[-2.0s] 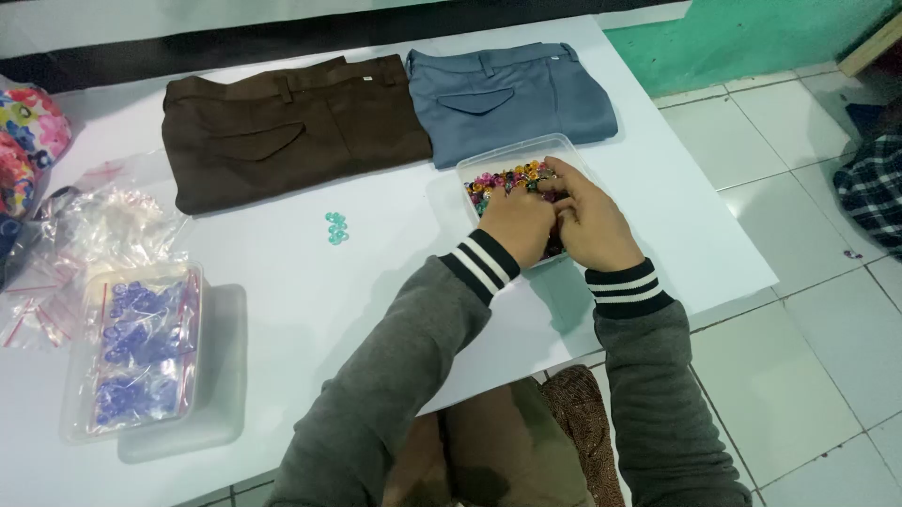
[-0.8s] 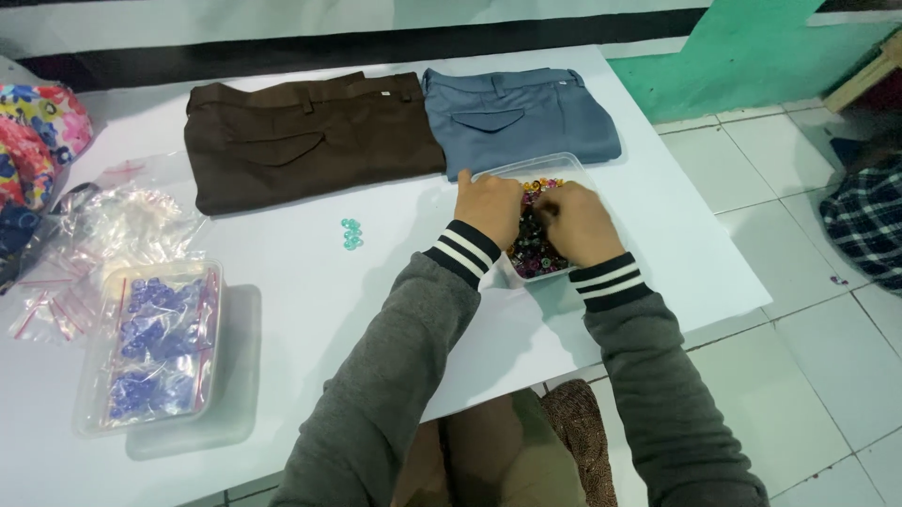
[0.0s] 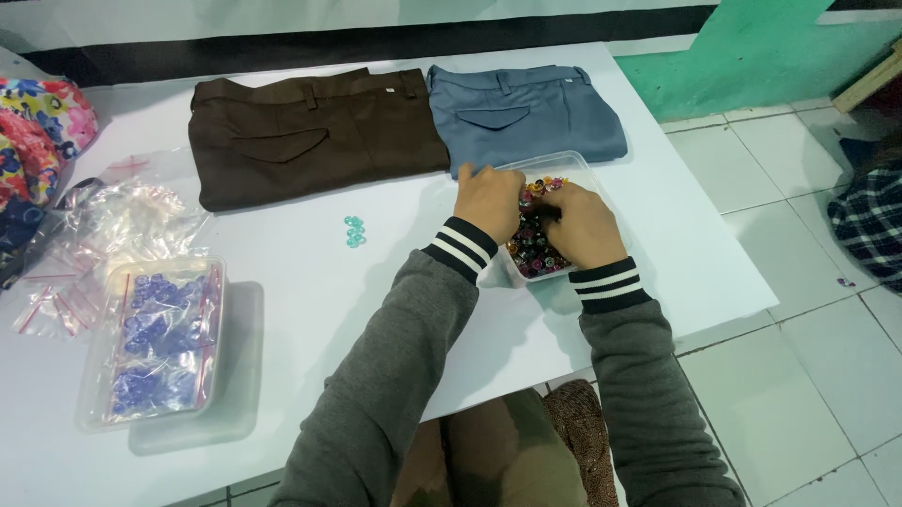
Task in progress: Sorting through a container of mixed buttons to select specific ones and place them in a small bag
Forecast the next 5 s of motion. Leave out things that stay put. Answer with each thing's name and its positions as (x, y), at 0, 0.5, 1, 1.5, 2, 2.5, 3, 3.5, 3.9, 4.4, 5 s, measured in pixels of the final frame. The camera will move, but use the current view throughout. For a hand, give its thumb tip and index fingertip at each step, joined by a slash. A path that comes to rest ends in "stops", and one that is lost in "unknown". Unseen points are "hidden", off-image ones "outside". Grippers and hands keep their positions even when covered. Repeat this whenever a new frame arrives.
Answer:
teal button: hidden hidden (512, 186) (426, 226) (351, 248) (350, 249) (352, 252) hidden hidden hidden hidden
teal button: hidden (537, 190) (540, 185) (519, 193) (360, 245) (359, 247) (366, 251) stops
left hand: (506, 202)/(516, 204) (515, 196)/(524, 190) (518, 184)/(519, 172) (427, 231)/(425, 223) (350, 261)/(351, 250) (350, 257)/(350, 248) (340, 255)/(343, 238) (343, 248)/(345, 228) (336, 239)/(337, 220) (246, 230)/(229, 229) (246, 214)/(231, 220)
right hand: (551, 220)/(537, 202) (549, 193)/(536, 179) (544, 187)/(540, 178) (515, 197)/(515, 187) (363, 249)/(360, 238) (365, 251)/(358, 240) (375, 241)/(359, 231) (377, 237)/(359, 225) (376, 228)/(359, 213) (376, 237)/(366, 222) (377, 242)/(369, 223)

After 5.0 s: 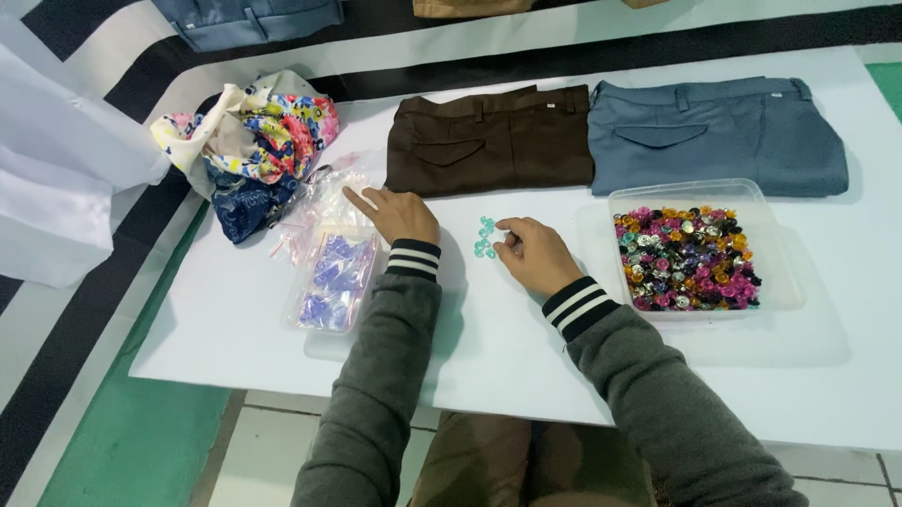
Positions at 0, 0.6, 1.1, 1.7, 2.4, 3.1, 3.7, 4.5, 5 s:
small clear zip bag: hidden (480, 193) (490, 181) (503, 174) (489, 185) (493, 192) (494, 181) (503, 193) (498, 204)
left hand: (407, 205)/(397, 208) (455, 186)/(455, 175) (508, 208)/(498, 193) (495, 203)/(499, 192) (501, 206)/(503, 205) (502, 209)/(505, 206) (502, 205)/(507, 208) (500, 215)/(496, 228) (504, 220)/(496, 239)
right hand: (500, 246)/(499, 228) (517, 197)/(508, 193) (512, 207)/(508, 191) (506, 212)/(494, 192) (503, 219)/(499, 199) (508, 215)/(507, 200) (504, 219)/(507, 197) (528, 200)/(525, 185) (517, 207)/(506, 197)

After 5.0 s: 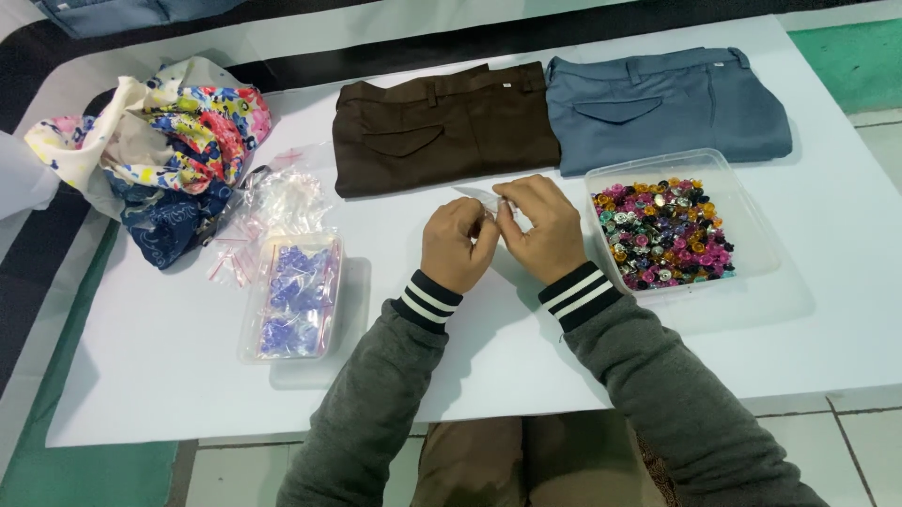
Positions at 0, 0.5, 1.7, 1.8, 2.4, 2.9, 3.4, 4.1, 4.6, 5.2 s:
small clear zip bag: (482, 197) (500, 202) (498, 214) (495, 213) (430, 185) (431, 188) (445, 200) (419, 178) (429, 180) (436, 184)
left hand: (489, 215)/(482, 235) (500, 234)/(493, 167) (507, 233)/(499, 191) (507, 235)/(497, 193) (445, 199)/(422, 175) (448, 202)/(424, 177) (470, 210)/(449, 175) (445, 189)/(413, 165) (452, 193)/(421, 170) (457, 197)/(429, 173)
right hand: (505, 199)/(493, 189) (503, 205)/(496, 195) (504, 205)/(503, 184) (505, 203)/(503, 184) (462, 255)/(455, 238) (458, 257)/(450, 256) (492, 198)/(482, 184) (465, 239)/(455, 228) (460, 242)/(461, 246) (463, 251)/(461, 255)

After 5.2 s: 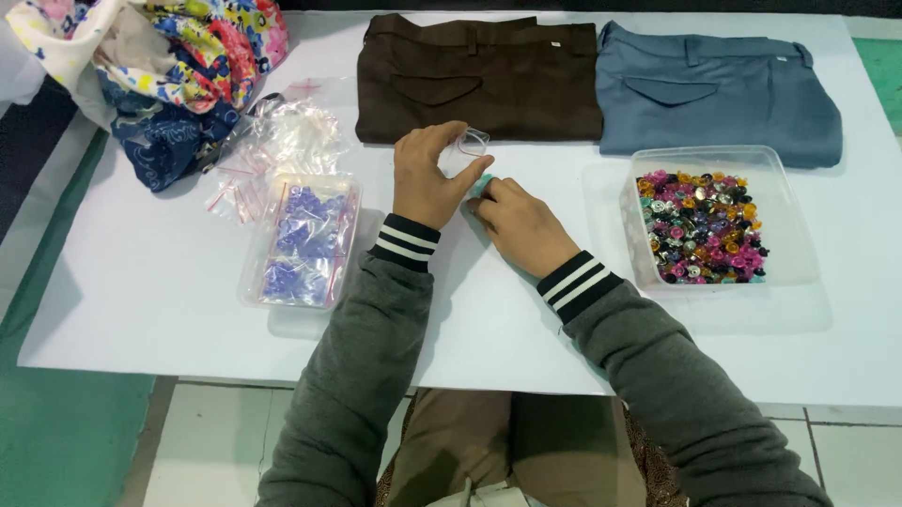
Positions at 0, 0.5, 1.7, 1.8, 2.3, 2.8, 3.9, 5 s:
small clear zip bag: (471, 142) (495, 163) (472, 152) (483, 161) (455, 133) (481, 154) (510, 184) (503, 207)
bunch of teal buttons: (481, 186) hidden hidden hidden (485, 174) hidden (516, 204) (517, 221)
left hand: (491, 160)/(465, 128) (518, 180)/(502, 139) (496, 165)/(474, 129) (506, 173)/(488, 135) (476, 149)/(446, 120) (504, 166)/(478, 131) (502, 173)/(516, 145) (481, 185)/(473, 189)
right hand: (486, 218)/(483, 223) (528, 162)/(521, 148) (510, 173)/(506, 167) (525, 152)/(520, 145) (492, 191)/(484, 160) (518, 139)/(514, 126) (529, 163)/(521, 161) (518, 179)/(520, 173)

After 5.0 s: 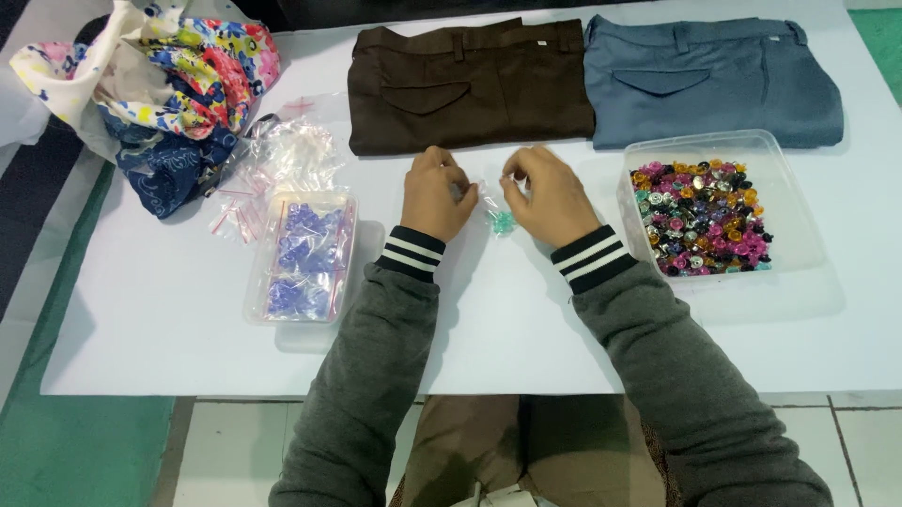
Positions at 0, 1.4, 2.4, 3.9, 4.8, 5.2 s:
small clear zip bag: (493, 208) (483, 201) (499, 198) (314, 212) stops
bunch of teal buttons: (502, 223) (492, 209) (504, 217) (336, 212) (329, 214) (329, 214)
left hand: (470, 188)/(463, 193) (469, 192)/(464, 197) (478, 178)/(480, 176) (284, 204)/(278, 208) (538, 283)/(546, 240) (673, 219)/(707, 186)
right hand: (504, 180)/(507, 174) (504, 207)/(502, 201) (501, 194)/(496, 177) (322, 223)/(323, 212) (582, 340)/(571, 288) (634, 321)/(681, 249)

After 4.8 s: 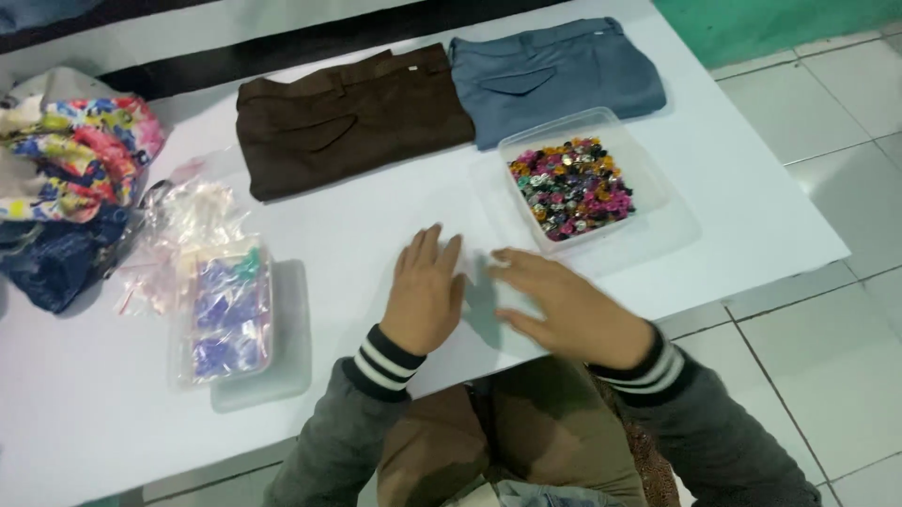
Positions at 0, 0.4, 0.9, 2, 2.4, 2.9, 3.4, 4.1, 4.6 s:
left hand: (459, 278)/(457, 239) (559, 197)/(577, 164) (541, 206)/(551, 214) (502, 150)/(527, 144) (509, 163)/(526, 131) (511, 162)/(531, 150) (523, 169)/(533, 164) (526, 174)/(532, 168) (543, 169)/(548, 145)
right hand: (501, 316)/(482, 274) (548, 292)/(570, 221) (650, 205)/(610, 177) (573, 197)/(543, 192) (556, 193)/(553, 194) (587, 189)/(578, 183) (586, 183)/(564, 184) (569, 189)/(565, 177) (561, 162)/(561, 153)

